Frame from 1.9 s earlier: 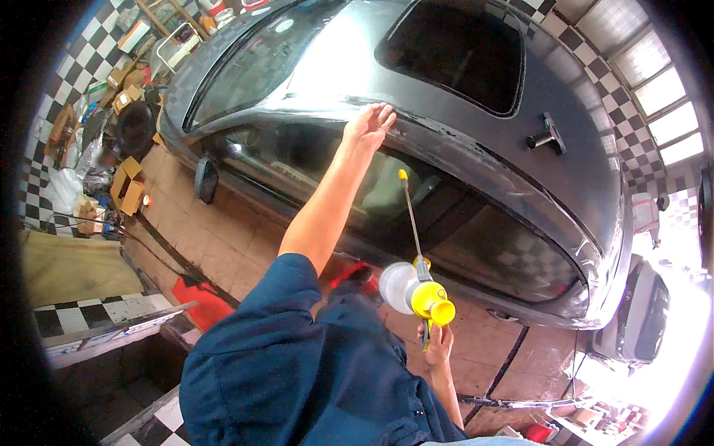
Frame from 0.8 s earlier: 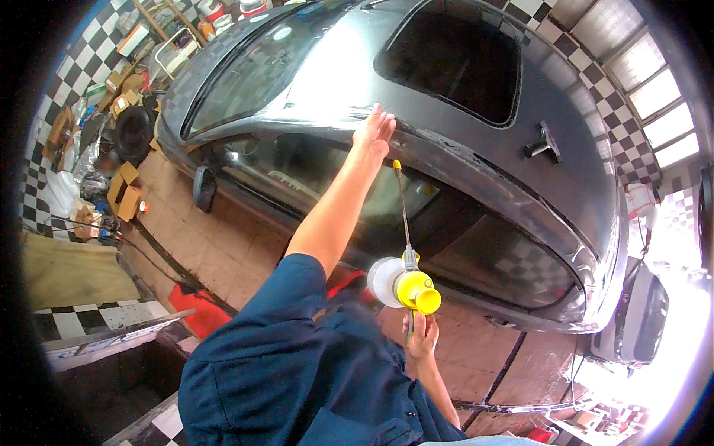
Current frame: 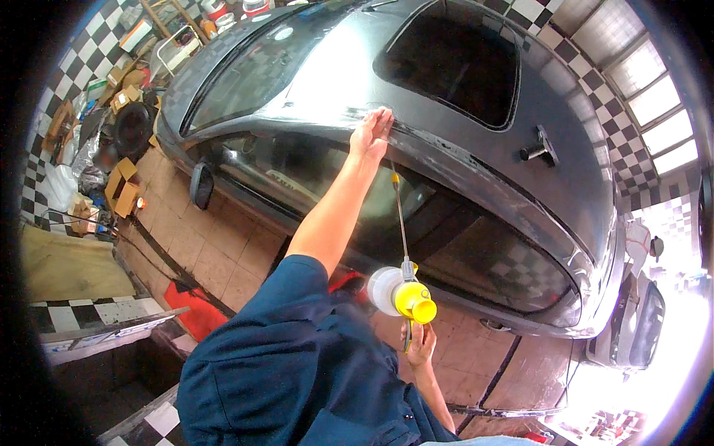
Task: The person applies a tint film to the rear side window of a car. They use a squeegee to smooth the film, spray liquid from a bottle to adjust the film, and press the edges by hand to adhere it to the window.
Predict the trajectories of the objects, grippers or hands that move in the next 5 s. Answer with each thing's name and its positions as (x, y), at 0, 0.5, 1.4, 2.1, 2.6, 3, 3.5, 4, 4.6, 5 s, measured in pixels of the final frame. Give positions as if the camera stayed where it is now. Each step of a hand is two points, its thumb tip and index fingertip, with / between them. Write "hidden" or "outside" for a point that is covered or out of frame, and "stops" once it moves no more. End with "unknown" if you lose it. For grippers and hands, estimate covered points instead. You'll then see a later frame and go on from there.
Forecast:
white and yellow pump spray bottle: (399, 294) (397, 291) (407, 307) (425, 324) (430, 333) (434, 338) (434, 345) (436, 349) stops
left hand: (372, 111)/(374, 111) (375, 111)/(374, 110) (371, 119)/(377, 124) (371, 139)/(369, 150) (351, 166)/(336, 164) (412, 134)/(406, 112) (407, 100)/(398, 82) (482, 141)/(475, 115) (446, 115)/(427, 87) (392, 84)/(372, 66)
right hand: (417, 322)/(408, 318) (416, 320)/(406, 317) (431, 338)/(420, 330) (449, 353)/(436, 349) (453, 363)/(443, 358) (453, 366)/(446, 363) (452, 370)/(445, 367) (453, 373)/(445, 373) (454, 380)/(443, 380) (459, 377)/(453, 375)

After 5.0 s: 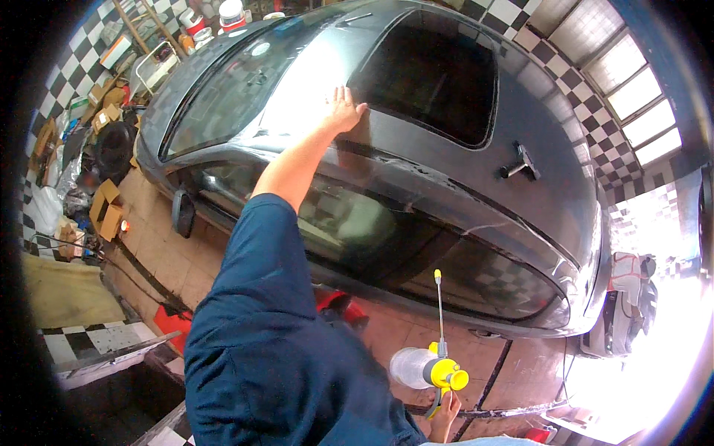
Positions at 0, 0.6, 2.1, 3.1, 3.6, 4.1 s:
left hand: (368, 105)/(347, 86) (386, 113)/(368, 92) (356, 70)/(356, 54) (366, 108)/(363, 87) (413, 154)/(418, 126) (425, 133)/(413, 103)
right hand: (450, 392)/(444, 391) (450, 391)/(440, 393) (433, 403)/(428, 400) (437, 402)/(438, 397) (441, 393)/(439, 391) (447, 400)/(440, 400)

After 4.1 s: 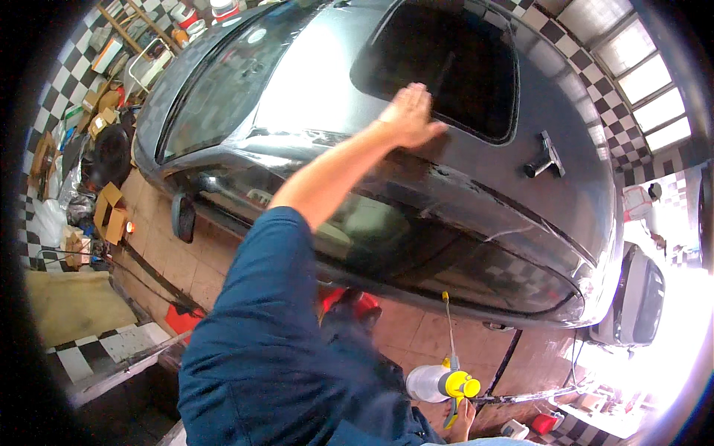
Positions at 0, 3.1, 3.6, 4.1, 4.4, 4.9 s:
left hand: (440, 124)/(425, 90) (405, 104)/(392, 79) (485, 276)/(500, 248) (350, 257)/(348, 253) (340, 200)/(340, 202) (340, 161)/(342, 167)

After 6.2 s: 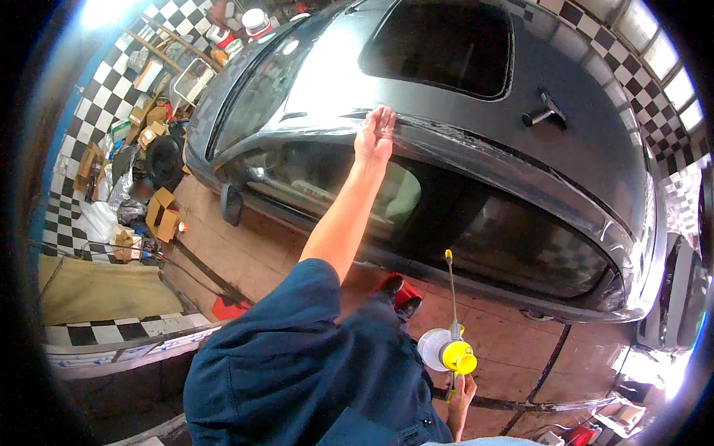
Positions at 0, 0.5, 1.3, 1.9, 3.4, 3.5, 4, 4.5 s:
white and yellow pump spray bottle: (445, 352) (439, 342) (417, 293) (409, 274) (407, 268) stops
left hand: (366, 114)/(376, 110) (382, 107)/(385, 108) (379, 108)/(386, 109) (378, 109)/(384, 108) (377, 103)/(384, 102) (375, 103)/(384, 102) (396, 109)/(400, 110) (394, 111)/(398, 111)
right hand: (461, 373)/(453, 371) (455, 363)/(451, 359) (433, 327)/(427, 324) (420, 304)/(417, 298) (421, 295)/(416, 294) (420, 294)/(417, 295) (422, 291)/(418, 292) (421, 291)/(419, 287)

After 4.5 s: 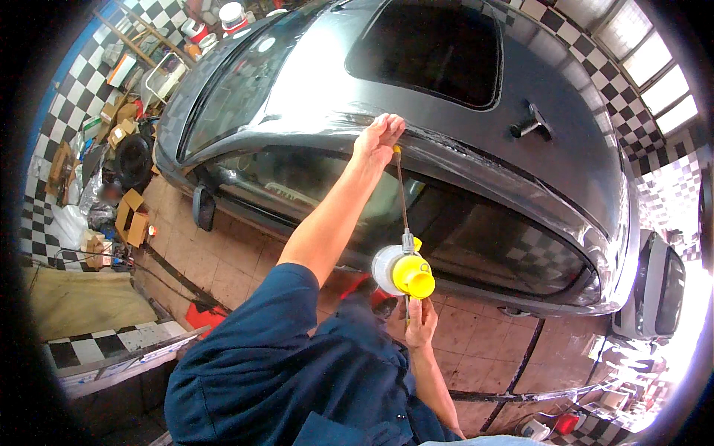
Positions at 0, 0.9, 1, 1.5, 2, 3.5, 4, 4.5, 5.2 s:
white and yellow pump spray bottle: (402, 273) (404, 269) (404, 270) (400, 269) (398, 269) (408, 318) (424, 325) (426, 326) (422, 331)
clear plastic film: (394, 139) (394, 139) (394, 138) (390, 142) (386, 142) (382, 147) (390, 141) stops
left hand: (383, 116)/(387, 116) (380, 116)/(386, 116) (381, 118)/(385, 116) (360, 121)/(365, 120) (358, 126)/(362, 128) (346, 143)/(341, 153) (361, 92)/(354, 74) (358, 102)/(352, 81) (311, 91)/(299, 81)
right hand: (413, 299)/(410, 295) (417, 296)/(412, 297) (417, 296)/(412, 297) (414, 294)/(408, 299) (414, 293)/(407, 298) (418, 345)/(416, 346) (432, 345)/(430, 346) (432, 348)/(431, 344) (430, 352)/(432, 355)

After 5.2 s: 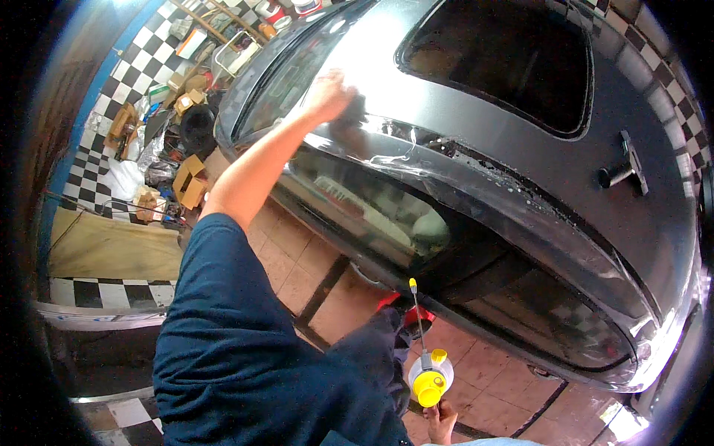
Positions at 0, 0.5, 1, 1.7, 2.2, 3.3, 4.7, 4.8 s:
white and yellow pump spray bottle: (431, 380) (430, 382) (440, 410) hidden hidden (697, 211) stops
clear plastic film: (430, 164) (430, 164) (430, 164) (430, 164) (430, 164) (430, 164) (414, 142) (418, 140)
left hand: (355, 86)/(344, 73) (306, 108)/(297, 106) (343, 207)/(347, 209) (346, 233)/(350, 234) (323, 255)/(327, 255) (351, 195)/(362, 192) (375, 116)/(396, 115) (373, 110)/(403, 108)
right hand: (428, 406)/(430, 408) (433, 406)/(432, 408) (444, 436)/(463, 423) unknown

